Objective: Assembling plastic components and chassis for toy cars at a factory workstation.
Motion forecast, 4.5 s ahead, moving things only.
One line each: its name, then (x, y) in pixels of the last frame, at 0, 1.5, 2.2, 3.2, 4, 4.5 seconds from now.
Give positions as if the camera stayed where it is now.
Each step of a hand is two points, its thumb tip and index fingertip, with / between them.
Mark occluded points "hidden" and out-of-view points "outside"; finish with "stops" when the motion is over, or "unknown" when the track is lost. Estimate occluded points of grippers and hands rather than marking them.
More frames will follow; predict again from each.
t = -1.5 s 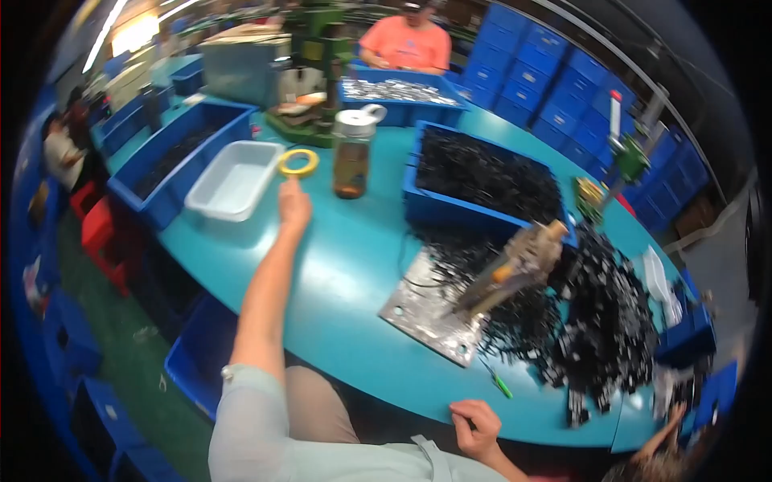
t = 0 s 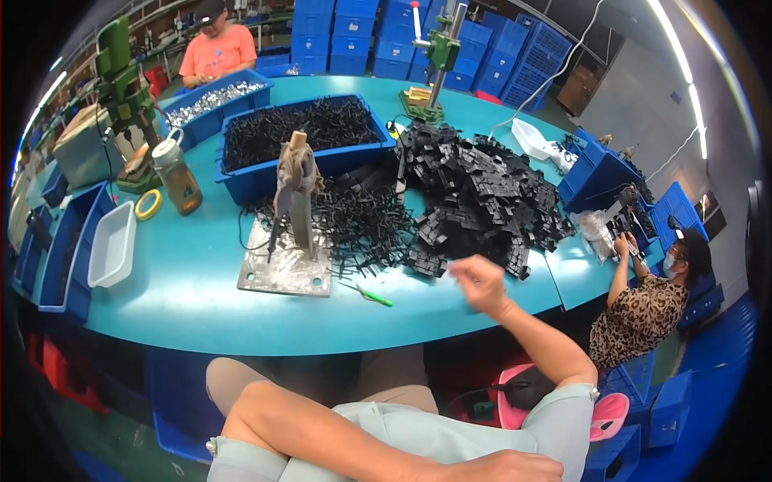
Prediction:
black plastic toy car chassis: hidden (389, 289) (318, 355) (315, 354) (312, 351) (312, 348)
small thin black plastic part: hidden hidden hidden (414, 257) (407, 291) hidden
left hand: outside (310, 330)/(333, 321) (308, 387)/(307, 378) (309, 381)/(309, 372) (304, 376)/(308, 369) (305, 373)/(310, 368)
right hand: (458, 272)/(453, 268) (452, 238)/(442, 251) (398, 240)/(406, 237) (410, 244)/(409, 250) (418, 293)/(420, 282) (344, 372)/(328, 368)

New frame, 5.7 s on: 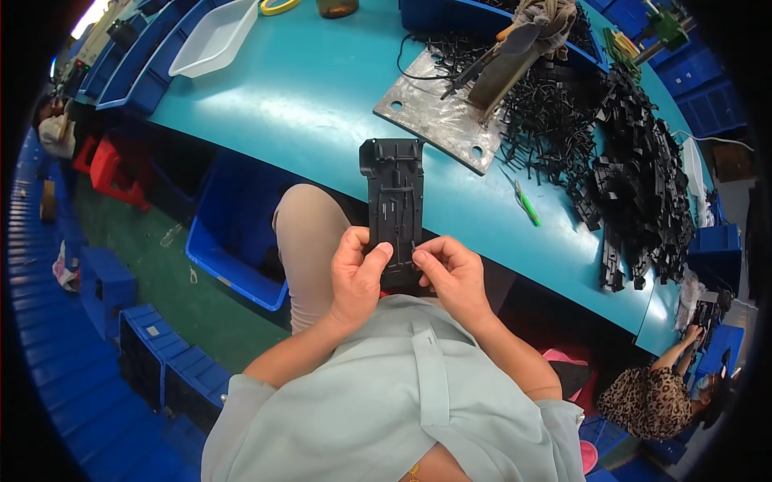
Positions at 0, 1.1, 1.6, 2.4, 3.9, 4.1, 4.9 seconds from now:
black plastic toy car chassis: (394, 213) (400, 222) (402, 227) (402, 229) (412, 225) stops
small thin black plastic part: (402, 261) (397, 265) (396, 267) (395, 272) (394, 271) (389, 275) (392, 277)
left hand: (385, 246)/(380, 245) (388, 249)/(397, 239) (389, 249)/(402, 241) (387, 256)/(396, 236) (373, 251)/(381, 241) (373, 254)/(380, 244) (373, 260)/(371, 264)
right hand: (419, 254)/(419, 255) (409, 268)/(410, 252) (406, 271)/(410, 259) (407, 276)/(403, 257) (411, 270)/(412, 255) stops

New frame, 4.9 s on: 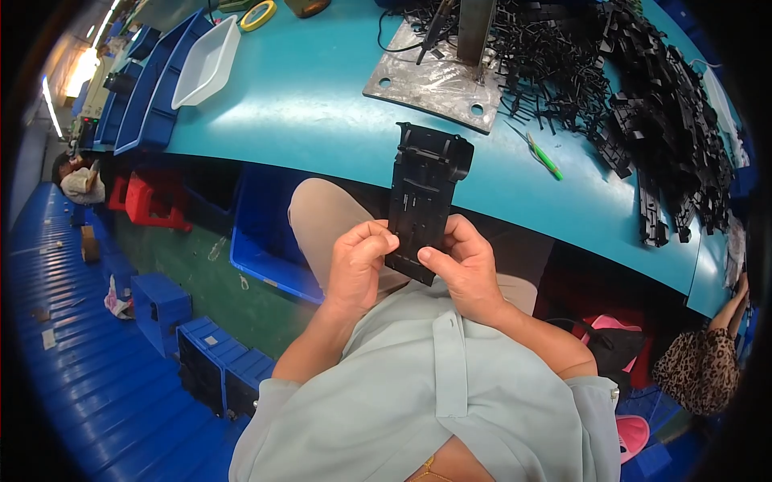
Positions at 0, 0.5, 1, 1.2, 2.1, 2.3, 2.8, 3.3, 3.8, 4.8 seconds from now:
black plastic toy car chassis: (423, 201) (422, 201) (404, 186) (414, 181) (465, 150) (456, 127) (447, 100) (450, 92) stops
left hand: (388, 241)/(387, 244) (388, 239)/(388, 243) (381, 236)/(378, 222) (391, 230)/(385, 215) (394, 142)/(415, 146) (383, 115)/(405, 119) (381, 82)/(404, 88) (384, 68)/(407, 76) (385, 62)/(408, 70) (387, 61)/(407, 65)
right hand: (424, 252)/(425, 234) (423, 251)/(425, 233) (418, 242)/(424, 214) (413, 244)/(421, 212) (456, 167)/(436, 165) (443, 141)/(429, 140) (430, 117)/(422, 106) (433, 110)/(425, 99) (430, 106)/(428, 88) (429, 99)/(424, 81)

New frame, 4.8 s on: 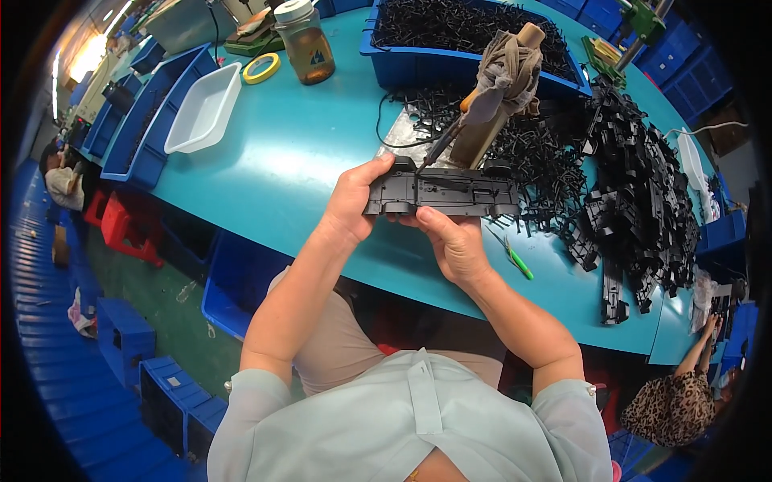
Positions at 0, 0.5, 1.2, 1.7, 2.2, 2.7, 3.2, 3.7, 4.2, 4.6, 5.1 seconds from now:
left hand: (385, 156)/(403, 161) (384, 157)/(400, 166) (385, 154)/(402, 165) (383, 152)/(398, 163) (388, 145)/(398, 160) (389, 139)/(399, 155) (389, 137)/(400, 152) (392, 136)/(398, 152) (391, 135)/(400, 151) (392, 137)/(400, 152) (398, 135)/(406, 149)

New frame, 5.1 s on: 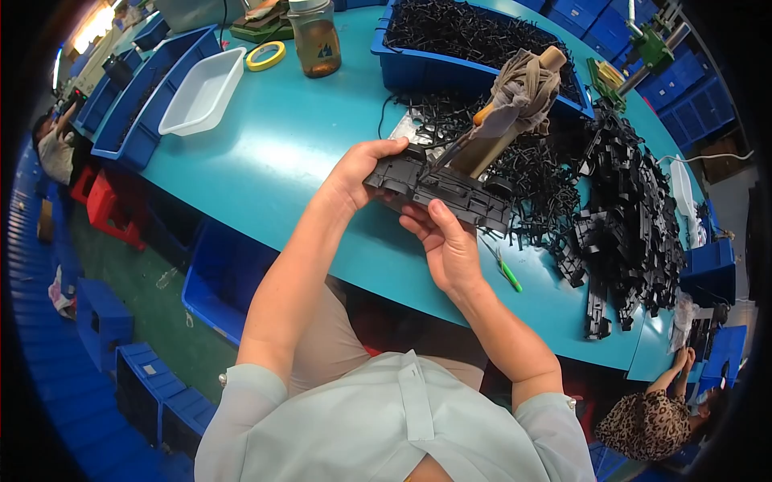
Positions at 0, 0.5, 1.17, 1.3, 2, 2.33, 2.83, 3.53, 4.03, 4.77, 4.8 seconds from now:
black plastic toy car chassis: (439, 190) (438, 186) (441, 184) (440, 184) (440, 186) (440, 186) (439, 188) (441, 186) (442, 184) (427, 250) (431, 256)
left hand: (403, 138)/(408, 153) (404, 136)/(409, 153) (407, 136)/(411, 149) (408, 136)/(411, 149) (406, 135)/(408, 147) (405, 135)/(407, 147) (403, 139)/(408, 152) (408, 134)/(411, 145) (407, 135)/(413, 148) (370, 212)/(378, 222) (365, 216)/(373, 223)

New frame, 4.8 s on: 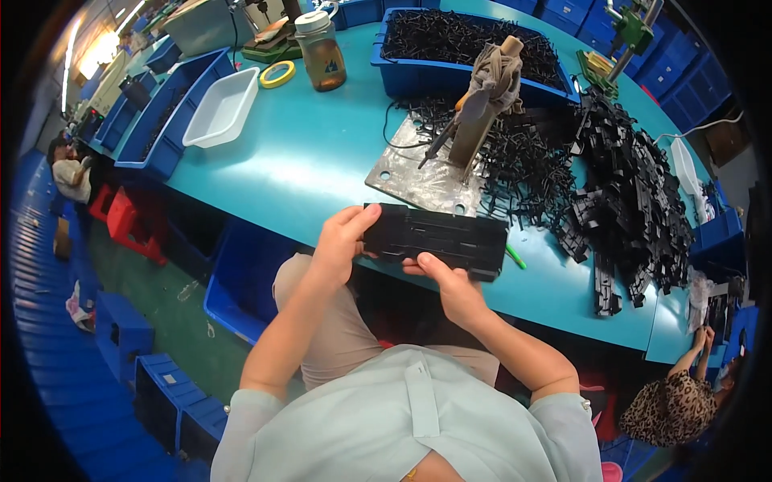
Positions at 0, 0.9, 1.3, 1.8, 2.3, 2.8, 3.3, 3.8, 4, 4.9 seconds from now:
black plastic toy car chassis: (434, 240) (403, 315) (405, 325) (398, 320) (394, 293) (412, 282) (401, 254) (403, 241) (400, 239) (395, 237)
left hand: (373, 207)/(380, 215) (380, 271)/(392, 264) (385, 285)/(398, 280) (377, 287)/(383, 277) (368, 273)/(379, 258) (381, 240)/(395, 234) (393, 188)/(404, 196) (403, 173)/(414, 184) (402, 171)/(414, 181) (396, 166)/(425, 188)
right hand: (422, 258)/(414, 251) (422, 274)/(420, 266) (416, 283)/(423, 289) (407, 279)/(412, 276) (379, 301)/(394, 263) (434, 244)/(415, 239) (440, 212)/(429, 219) (449, 199)/(433, 201) (449, 198)/(435, 200) (451, 190)/(434, 199)

